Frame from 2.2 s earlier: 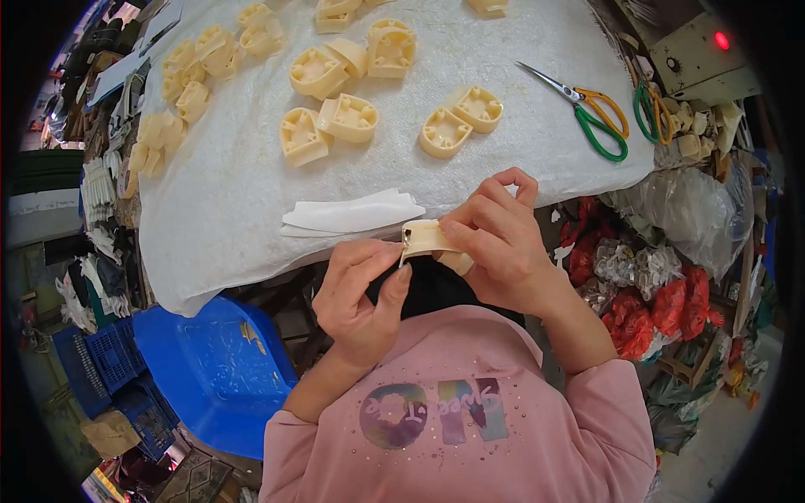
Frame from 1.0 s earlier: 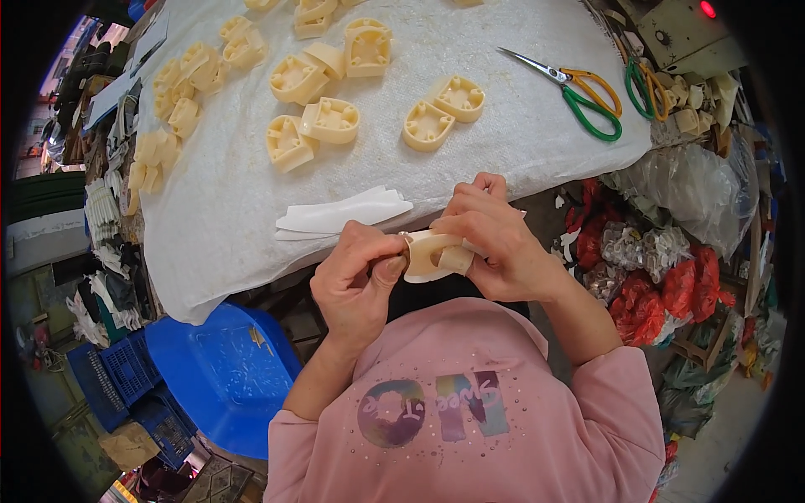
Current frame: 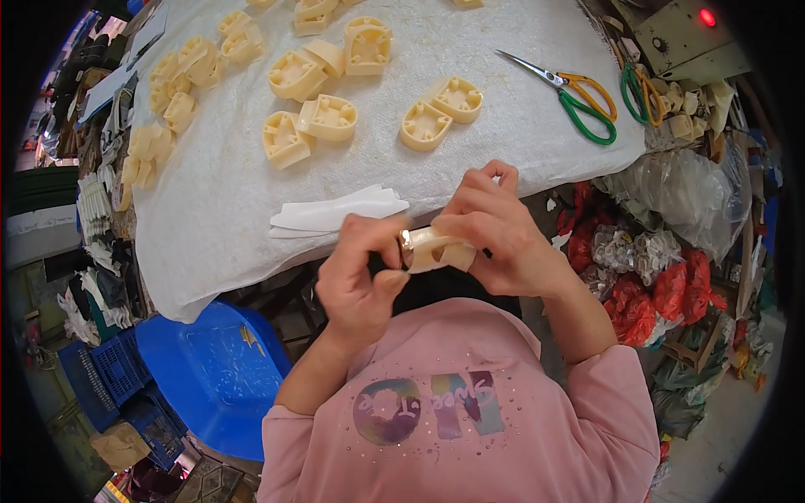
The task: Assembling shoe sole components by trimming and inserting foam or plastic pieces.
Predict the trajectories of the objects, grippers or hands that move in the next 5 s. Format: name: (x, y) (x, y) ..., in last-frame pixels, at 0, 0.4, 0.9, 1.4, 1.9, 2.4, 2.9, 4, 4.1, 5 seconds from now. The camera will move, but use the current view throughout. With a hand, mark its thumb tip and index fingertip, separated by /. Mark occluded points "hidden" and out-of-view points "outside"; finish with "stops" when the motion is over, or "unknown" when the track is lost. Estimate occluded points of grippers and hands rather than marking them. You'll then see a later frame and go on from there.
cream plastic heel block with gold wrap: (428, 250) (428, 251) (385, 231) (421, 261) (422, 248) (413, 240) (423, 239) (430, 244) (431, 247) (437, 236)
left hand: (413, 264)/(400, 248) (425, 259)/(407, 243) (387, 251)/(377, 248) (413, 282)/(418, 285) (417, 273)/(418, 272) (403, 258)/(396, 254) (420, 256)/(415, 255) (419, 239)/(406, 229) (420, 242)/(410, 232) (434, 246)/(432, 242)
right hand: (464, 250)/(443, 237) (451, 258)/(436, 244) (450, 295)/(439, 245) (479, 225)/(454, 212) (463, 254)/(435, 231) (467, 220)/(438, 207) (430, 247)/(410, 189) (449, 229)/(446, 213) (450, 234)/(446, 221) (451, 239)/(430, 179)

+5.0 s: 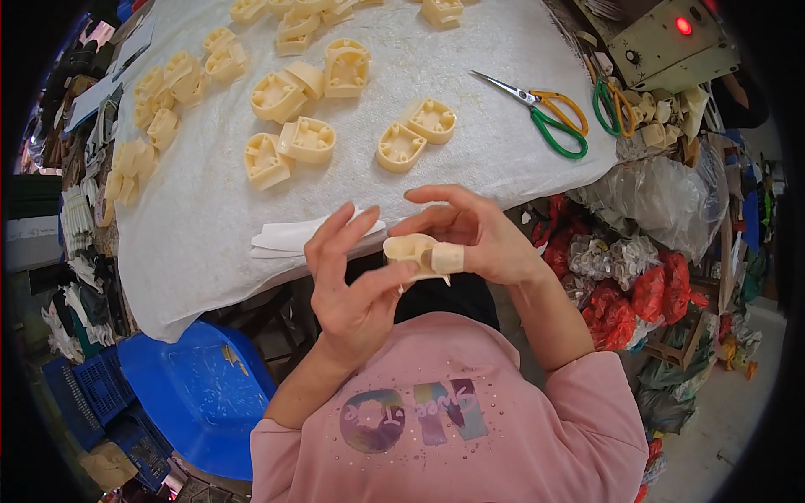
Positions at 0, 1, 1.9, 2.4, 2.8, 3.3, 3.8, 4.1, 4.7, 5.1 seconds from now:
cream plastic heel block with gold wrap: (411, 255) (389, 271) (401, 275) (384, 259) (396, 262) (402, 267) (386, 255) (390, 258) (396, 259) (396, 253)
left hand: (409, 265)/(407, 261) (371, 242)/(393, 213) (375, 235)/(376, 202) (357, 235)/(364, 201) (397, 270)/(374, 202) (402, 273)/(385, 203) (335, 229)/(368, 190) (365, 245)/(369, 211) (370, 240)/(378, 200) (351, 222)/(378, 189)
right hand: (425, 258)/(403, 200) (392, 305)/(405, 225) (396, 253)/(376, 234) (404, 261)/(375, 219) (413, 222)/(388, 219) (400, 221)/(390, 233) (415, 246)/(378, 211) (406, 257)/(385, 221) (398, 236)/(376, 223) (406, 215)/(378, 209)

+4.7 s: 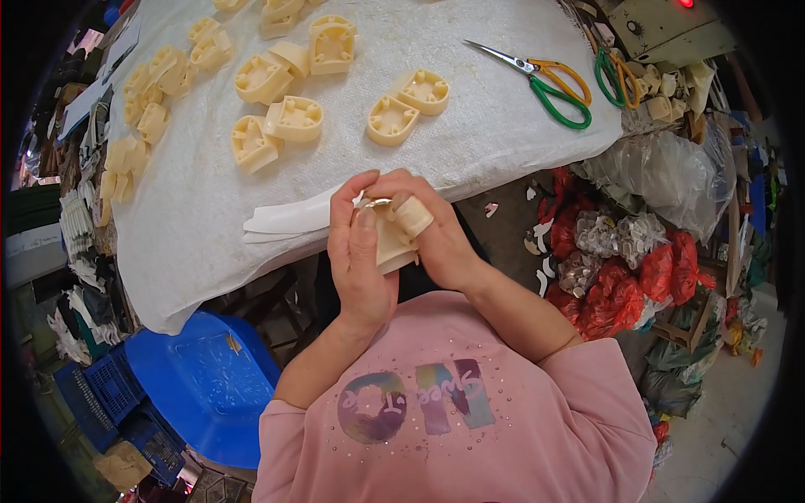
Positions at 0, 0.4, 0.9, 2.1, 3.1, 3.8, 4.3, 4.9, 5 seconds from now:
cream plastic heel block with gold wrap: (390, 235) (390, 229) (375, 228) (388, 208) (398, 242) (390, 224) (384, 226) (422, 231) (423, 234)
left hand: (361, 217)/(370, 174) (340, 199)/(370, 163) (328, 212)/(354, 178) (401, 245)/(363, 181) (422, 256)/(384, 215) (403, 236)/(382, 202) (414, 238)/(358, 194) (391, 258)/(397, 225) (393, 258)/(392, 230)
right hand: (391, 211)/(368, 199) (398, 189)/(370, 183) (388, 226)/(364, 177) (392, 215)/(387, 180) (407, 208)/(387, 203) (412, 209)/(387, 184) (391, 231)/(388, 174) (437, 180)/(414, 172) (433, 184)/(410, 180)

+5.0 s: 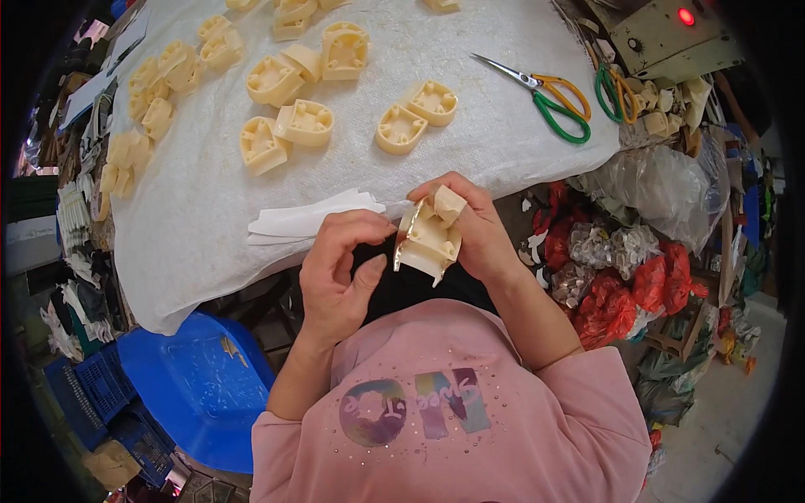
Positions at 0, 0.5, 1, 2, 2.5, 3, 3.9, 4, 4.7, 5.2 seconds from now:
cream plastic heel block with gold wrap: (429, 241) (423, 255) (408, 248) (398, 235) (422, 231) (415, 187) (406, 189) stops
scissors with green and orange handles: (532, 84) (532, 84) (532, 84) (532, 84) (532, 84) (529, 88) (477, 242) (477, 242) (480, 240) (498, 240)
left hand: (402, 263)/(400, 236) (399, 266)/(399, 267) (393, 266)/(399, 266) (383, 254)/(384, 250) (407, 251)/(413, 241) (404, 212)/(425, 199) (398, 216)/(406, 163) stops
right hand: (440, 193)/(419, 188) (415, 211)/(399, 228) (431, 216)/(393, 209) (432, 231)/(409, 218) (442, 220)/(421, 199) (569, 123)/(550, 91) (468, 274)/(456, 250) (469, 273)/(455, 250) (476, 255)/(455, 264) (473, 288)/(472, 243)

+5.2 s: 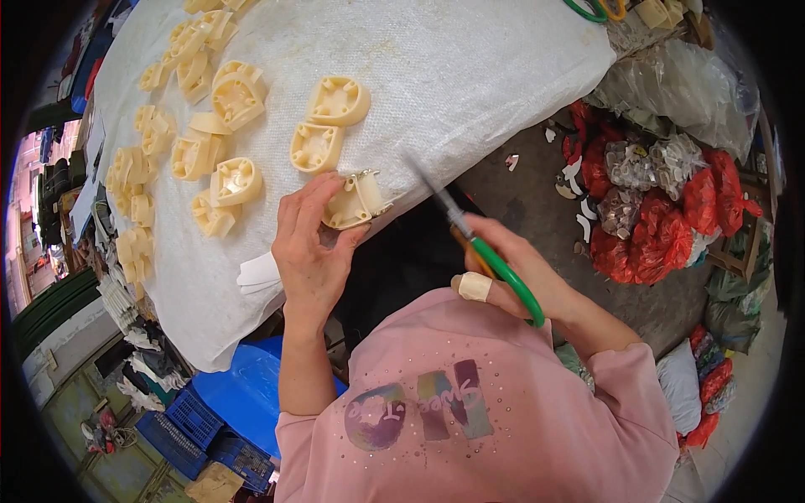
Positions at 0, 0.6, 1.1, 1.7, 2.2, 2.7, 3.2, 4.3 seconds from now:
cream plastic heel block with gold wrap: (353, 201) (355, 200) (345, 205) (348, 200) (344, 200) (340, 197) (334, 227) (253, 394)
scissors with green and orange handles: (465, 231) (445, 85) (431, 118) (494, 87) (435, 154) (408, 94) (480, 10) (450, 11)
left hand: (357, 228)/(338, 181) (356, 229)/(337, 180) (356, 231)/(337, 182) (355, 231)/(337, 179) (354, 231)/(337, 180) (349, 226)/(329, 179) (336, 270)/(282, 217) outside
right hand: (455, 288)/(449, 232) (497, 197)/(492, 72) (391, 149)/(387, 83) (468, 115)/(446, 38) (397, 193)/(389, 124) (379, 128)/(364, 78) (482, 29)/outside (308, 264)/(297, 254)

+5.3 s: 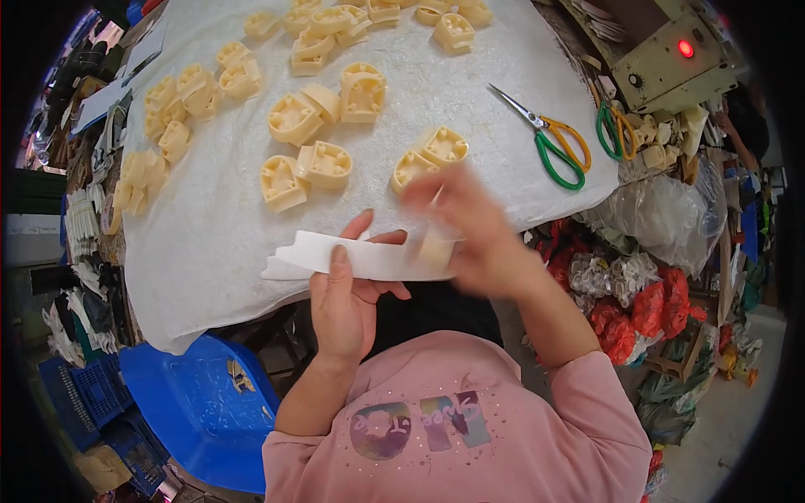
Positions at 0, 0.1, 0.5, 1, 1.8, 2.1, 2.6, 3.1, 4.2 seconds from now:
white curved wrapping strip: (365, 258) (362, 254) (353, 247) (351, 250) (340, 269) (338, 273) (351, 271) (371, 274) (373, 288)
cream plastic heel block: (444, 147) (436, 151) (478, 136) (464, 248) (403, 280) (389, 276) (389, 277) (396, 272) (402, 289)
left hand: (332, 245)/(362, 216) (321, 243)/(352, 211) (318, 246)/(349, 210) (325, 253)/(350, 221) (341, 268)/(375, 229) (331, 276)/(364, 232) (325, 277)/(347, 258) (358, 280)/(371, 260) (360, 319)/(366, 271)
right hand: (420, 240)/(409, 217) (450, 169)/(428, 130) (488, 153)/(483, 121) (456, 258)/(479, 216) (413, 273)/(407, 266) (409, 273)/(391, 260) (410, 293)/(384, 283) (418, 292)/(394, 283) (407, 303)/(395, 312)

